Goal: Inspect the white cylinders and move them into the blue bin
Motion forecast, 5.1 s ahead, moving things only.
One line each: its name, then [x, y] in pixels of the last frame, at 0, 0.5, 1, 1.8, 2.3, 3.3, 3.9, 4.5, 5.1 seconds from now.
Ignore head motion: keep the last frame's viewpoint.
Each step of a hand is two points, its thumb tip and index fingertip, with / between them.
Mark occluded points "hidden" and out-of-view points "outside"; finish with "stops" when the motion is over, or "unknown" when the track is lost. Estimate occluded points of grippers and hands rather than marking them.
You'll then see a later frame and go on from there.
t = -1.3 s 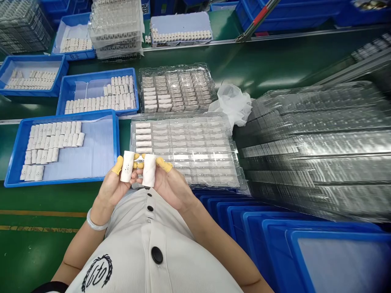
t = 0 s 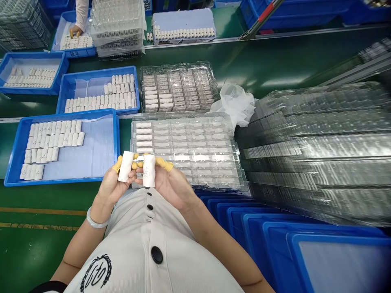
white cylinder: [126, 167] [129, 165] [142, 167] [145, 163] [144, 163] hidden hidden hidden hidden
white cylinder: [149, 171] [148, 168] [149, 165] [145, 157] [145, 156] [145, 156] hidden hidden hidden
white cylinder: [75, 139] [75, 139] [75, 139] [75, 139] [74, 138] [123, 160] [132, 164] [135, 170] [134, 167]
white cylinder: [81, 138] [81, 138] [81, 138] [81, 138] [81, 136] [131, 168] [146, 166] [149, 170] [153, 166]
left hand: [122, 157]/[135, 158] [126, 156]/[135, 155] [133, 170]/[133, 165] [91, 151]/[92, 149] [89, 138]/[80, 134] [123, 169]/[126, 155] [130, 170]/[131, 156] [132, 171]/[132, 153] [127, 164]/[135, 162]
right hand: [155, 157]/[143, 156] [148, 159]/[143, 152] [144, 166]/[143, 159] [145, 165]/[139, 159] [152, 166]/[145, 157] [131, 173]/[133, 163] [142, 170]/[144, 157] [143, 167]/[145, 159] [153, 156]/[149, 161]

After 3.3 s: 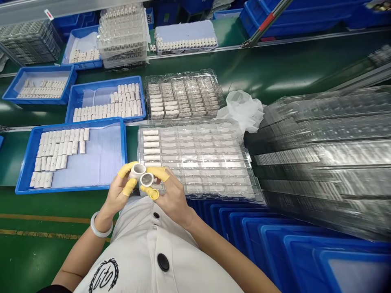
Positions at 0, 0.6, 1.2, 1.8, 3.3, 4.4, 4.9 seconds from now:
white cylinder: [137, 172] [148, 178] [149, 183] [145, 178] [141, 178] [138, 180] [137, 180]
white cylinder: [147, 181] [162, 179] [163, 183] [165, 178] [163, 180] [164, 185] [159, 183]
left hand: [134, 179]/[137, 166] [142, 181]/[144, 168] [145, 183]/[143, 163] [137, 174]/[145, 171] [136, 165]/[149, 162] [135, 169]/[147, 167] [132, 167]/[146, 171]
right hand: [143, 184]/[145, 174] [154, 182]/[158, 169] [157, 179]/[157, 170] [163, 165]/[160, 171] [163, 165]/[153, 166] [159, 175]/[154, 174] [166, 163]/[148, 167]

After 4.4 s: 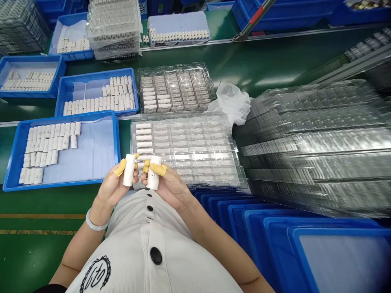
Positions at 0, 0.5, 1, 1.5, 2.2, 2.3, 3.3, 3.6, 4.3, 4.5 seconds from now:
white cylinder: [129, 170] [128, 170] [129, 169] [129, 169] [128, 167] [129, 167] [141, 166] [147, 178] stops
white cylinder: [154, 173] [150, 171] [150, 172] [147, 172] [152, 175] [152, 174] [151, 167] [147, 172] stops
left hand: [126, 160]/[138, 158] [124, 158]/[138, 161] [123, 159]/[138, 159] [124, 160]/[137, 159] [123, 158]/[138, 159] [124, 158]/[138, 161] [135, 163]/[138, 157] [116, 160]/[118, 157] [77, 141]/[68, 140] [79, 139]/[70, 138]
right hand: [149, 164]/[145, 164] [157, 153]/[139, 157] [149, 162]/[142, 162] [156, 154]/[139, 159] [146, 167]/[144, 162] [148, 164]/[144, 161] [141, 163]/[142, 160] [149, 174]/[141, 175] [147, 184]/[142, 179] [151, 179]/[146, 177]

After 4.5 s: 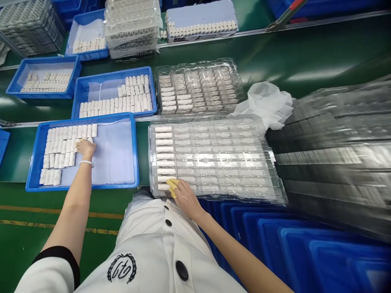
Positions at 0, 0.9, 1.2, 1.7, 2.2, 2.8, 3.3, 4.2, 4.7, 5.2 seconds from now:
white cylinder: [80, 144] [167, 180] [198, 202] [214, 210] [215, 220] [181, 194] [183, 192] [193, 207] [184, 202] [185, 199]
white cylinder: [89, 142] [175, 178] [214, 201] [229, 208] [219, 210] [209, 199] [208, 196] [228, 217] [212, 211] [229, 216]
left hand: [95, 142]/[86, 140] [158, 177]/[159, 166] [164, 188]/[173, 175] [170, 193]/[179, 178] [176, 195]/[174, 180] [156, 178]/[165, 170] [154, 177]/[163, 174] [158, 172]/[178, 181] [153, 173]/[175, 179] [156, 173]/[171, 175]
right hand: [172, 189]/[166, 186] [164, 180]/[162, 169] [181, 186]/[184, 176] [187, 189]/[190, 179] [184, 195]/[183, 181] [188, 174]/[183, 180] [188, 173]/[185, 178] [193, 183]/[183, 178] [201, 173]/[178, 168] [192, 188]/[182, 180]

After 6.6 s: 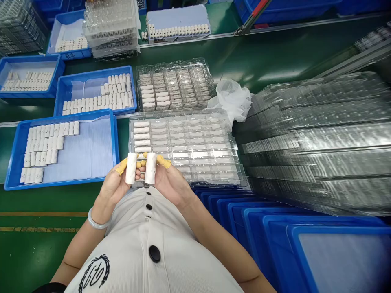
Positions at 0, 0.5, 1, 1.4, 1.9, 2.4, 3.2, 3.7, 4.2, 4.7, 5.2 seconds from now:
white cylinder: [131, 168] [129, 167] [127, 167] [131, 168] [140, 166] [164, 127] [159, 129] stops
white cylinder: [150, 168] [149, 170] [148, 168] [149, 169] [148, 165] [161, 121] [158, 123] stops
white cylinder: [49, 158] [49, 158] [49, 158] [49, 158] [49, 158] [49, 158] [45, 156] [62, 155] [111, 162] [125, 168] [132, 169]
white cylinder: [54, 157] [54, 157] [54, 157] [54, 157] [54, 157] [54, 157] [54, 154] [70, 155] [124, 159] [137, 165] [146, 167]
left hand: [127, 160]/[137, 159] [125, 158]/[136, 157] [123, 158]/[134, 157] [128, 159]/[137, 158] [133, 162]/[136, 156] [115, 170]/[117, 168] [57, 149]/[52, 148] [73, 149]/[74, 150] [124, 164]/[129, 153] [133, 173]/[135, 154] [135, 174]/[138, 156]
right hand: [155, 153]/[143, 155] [149, 162]/[145, 157] [150, 159]/[144, 155] [144, 163]/[145, 159] [140, 160]/[140, 158] [152, 127]/[153, 122] [161, 144]/[158, 138] [143, 156]/[140, 151] [131, 165]/[128, 156] [143, 171]/[140, 157] [144, 172]/[142, 160]

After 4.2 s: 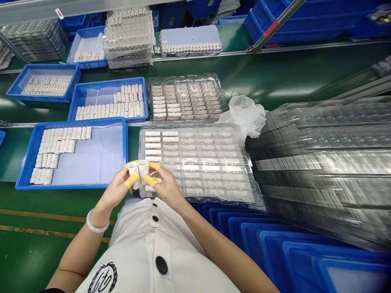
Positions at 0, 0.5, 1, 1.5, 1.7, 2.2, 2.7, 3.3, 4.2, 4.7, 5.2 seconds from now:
white cylinder: [134, 174] [156, 185] [164, 187] [152, 181] [153, 178] [153, 179] [153, 180] [152, 190] [146, 189] [144, 184] [146, 182]
white cylinder: [144, 172] [174, 185] [184, 188] [177, 182] [171, 177] [171, 177] [170, 181] [175, 187] [178, 195] [170, 187] [172, 185]
left hand: [140, 174]/[142, 163] [149, 185]/[152, 166] [152, 186]/[155, 168] [138, 171]/[147, 170] [137, 171]/[144, 168] [137, 172]/[143, 168] [136, 172]/[143, 170] [139, 168]/[153, 167] [134, 170]/[148, 170] [133, 165]/[149, 165] [134, 165]/[145, 163]
right hand: [145, 176]/[142, 166] [160, 184]/[161, 171] [161, 186]/[162, 174] [165, 168]/[159, 170] [163, 168]/[156, 169] [163, 168]/[157, 169] [161, 169]/[154, 170] [168, 168]/[154, 174] [162, 182]/[155, 176] [167, 169]/[152, 172] [164, 173]/[155, 165]

